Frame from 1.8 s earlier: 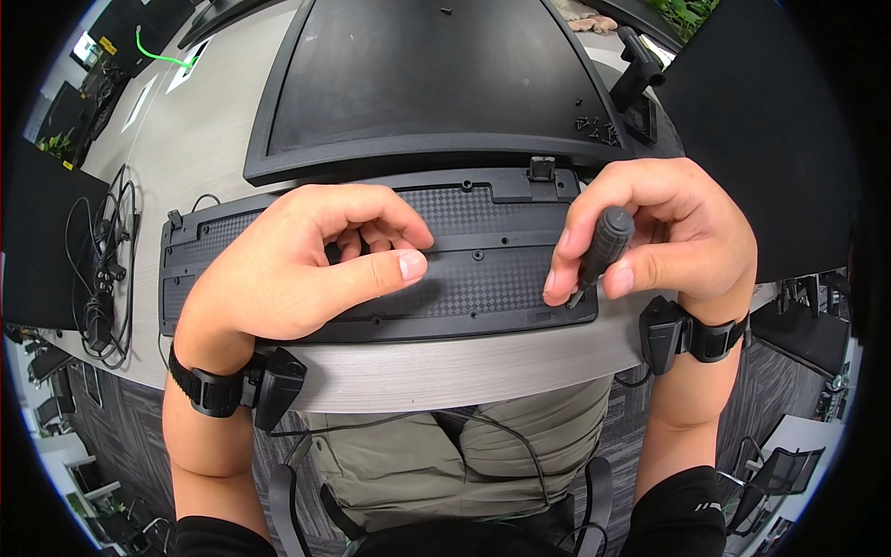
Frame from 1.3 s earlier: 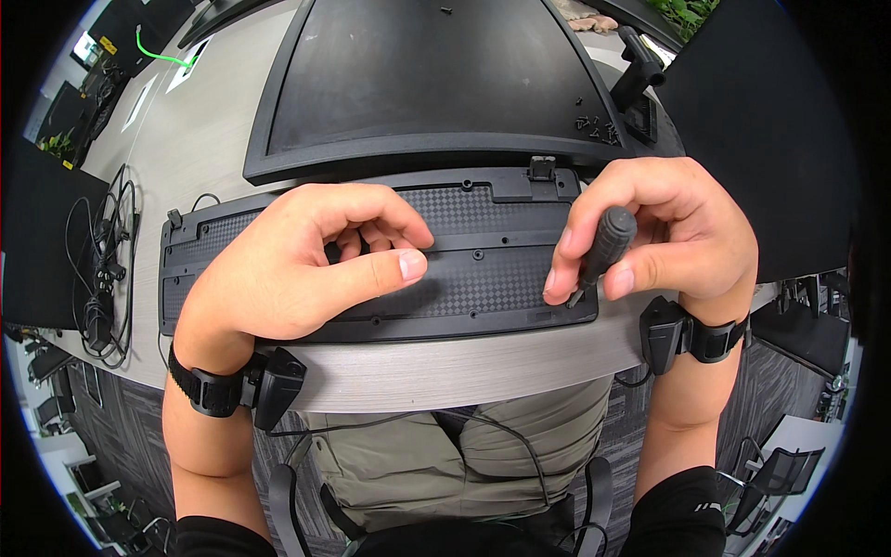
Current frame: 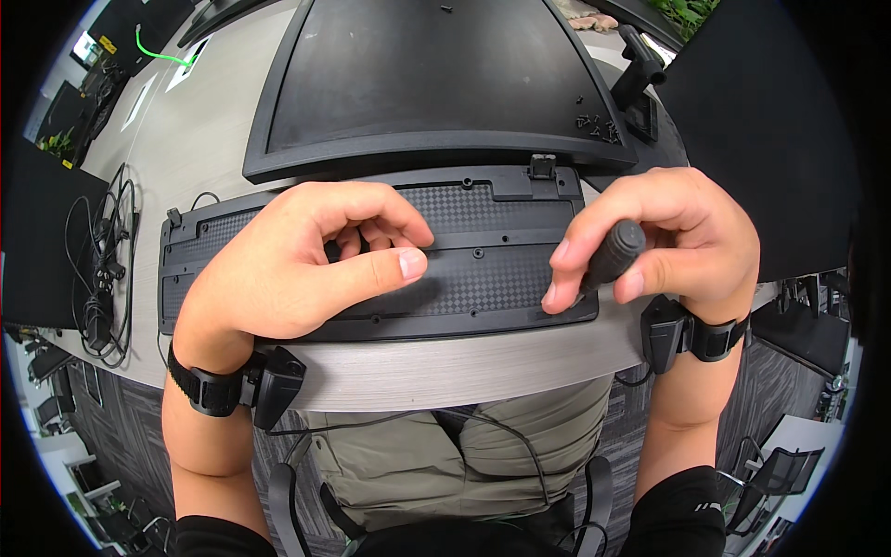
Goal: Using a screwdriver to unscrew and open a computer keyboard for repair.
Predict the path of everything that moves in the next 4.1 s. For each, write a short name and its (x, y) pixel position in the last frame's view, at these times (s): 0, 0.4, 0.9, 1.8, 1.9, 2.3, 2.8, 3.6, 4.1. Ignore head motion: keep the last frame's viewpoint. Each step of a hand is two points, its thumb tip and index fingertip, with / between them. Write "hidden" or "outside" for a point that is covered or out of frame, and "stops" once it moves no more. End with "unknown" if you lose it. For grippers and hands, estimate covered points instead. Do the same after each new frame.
black-handled screwdriver: (608, 260) (616, 268) (624, 276) (611, 287) (611, 274) (622, 271) (630, 266) (628, 287) (635, 270)
left hand: (424, 263)/(418, 249) (424, 263)/(418, 249) (427, 274)/(417, 252) (469, 339)/(493, 320) (465, 342)/(489, 321) (467, 338)/(486, 320) (470, 340)/(481, 323) (468, 343)/(487, 325) (475, 347)/(492, 329)
right hand: (614, 304)/(564, 253) (622, 305)/(566, 264) (614, 337)/(608, 273) (618, 331)/(604, 270) (616, 325)/(608, 254) (607, 334)/(639, 237) (618, 326)/(658, 232) (646, 326)/(658, 276) (644, 323)/(694, 233)

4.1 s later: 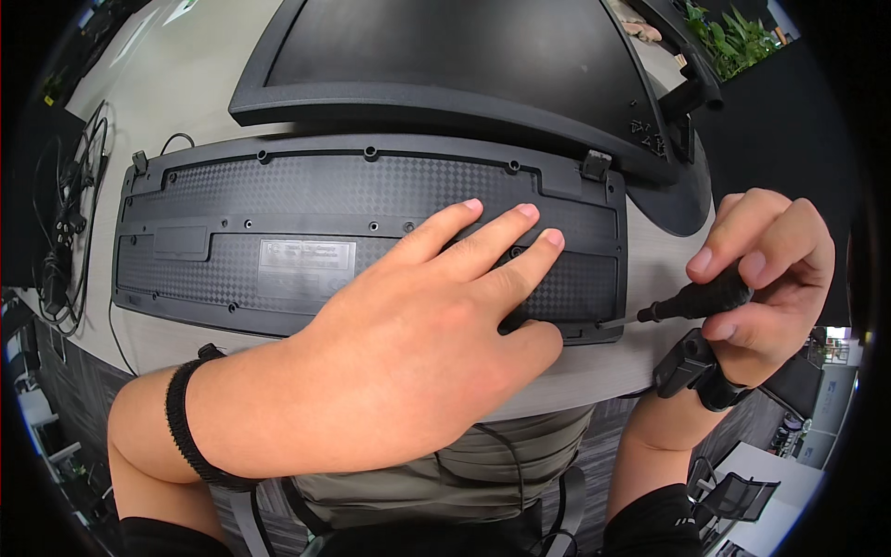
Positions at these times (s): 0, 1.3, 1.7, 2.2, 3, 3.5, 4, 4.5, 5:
right hand: (686, 358)/(751, 277) (708, 359)/(751, 280) (705, 367)/(747, 287) (710, 363)/(740, 289) (715, 349)/(733, 310) (691, 389)/(720, 316) (705, 358)/(722, 267) (708, 372)/(726, 280) (705, 371)/(721, 287)

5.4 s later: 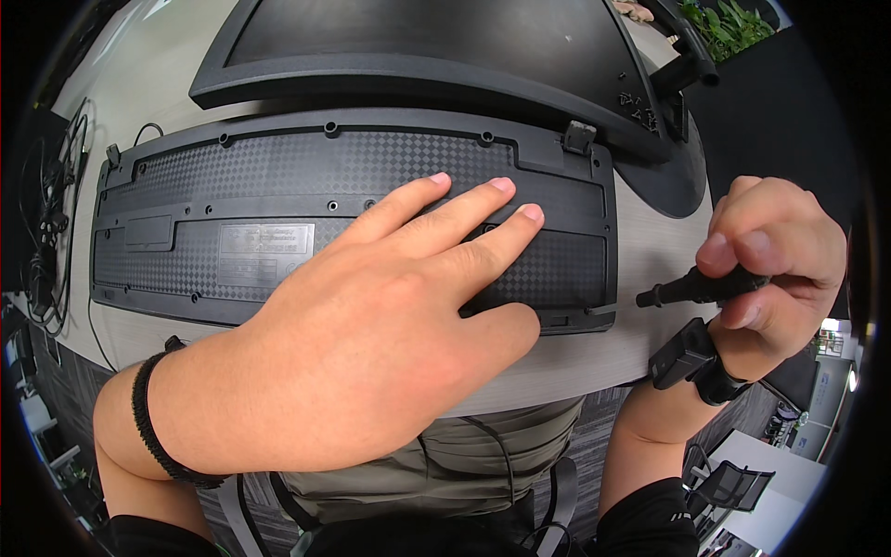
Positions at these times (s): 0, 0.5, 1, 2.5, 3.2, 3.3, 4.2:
black-handled screwdriver: (688, 288) (689, 295) (680, 307) (693, 309) stops
right hand: (712, 352)/(727, 252) (714, 353)/(732, 281) (672, 395)/(704, 303) (727, 390)/(776, 298) (708, 422)/(747, 331) (722, 408)/(750, 302) (735, 420)/(757, 310)

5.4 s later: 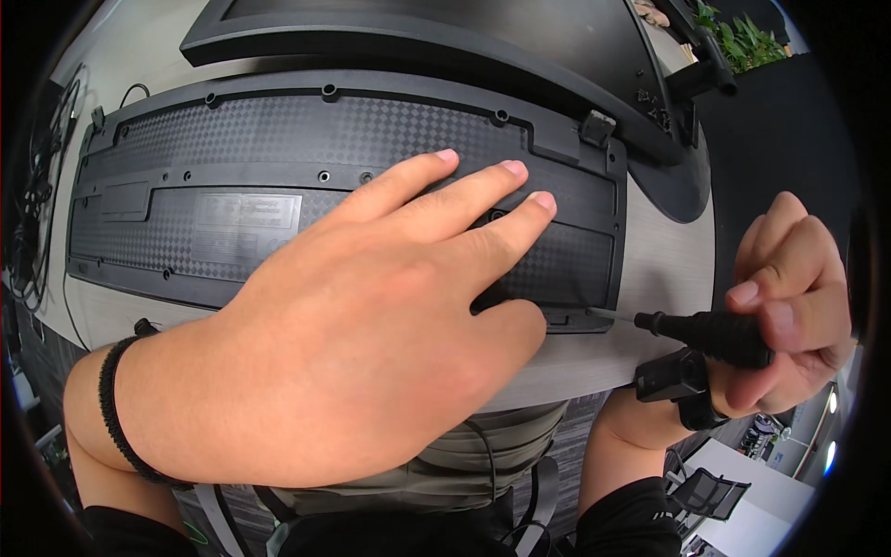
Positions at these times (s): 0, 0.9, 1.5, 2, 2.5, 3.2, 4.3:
black-handled screwdriver: (697, 331) (695, 327) (700, 305) (699, 311) (702, 283) (689, 340) (704, 317)
right hand: (712, 429)/(760, 320) (706, 402)/(748, 328) (725, 383)/(786, 299) (721, 397)/(785, 316) (722, 364)/(788, 248) (690, 445)/(737, 393) (736, 400)/(777, 309)

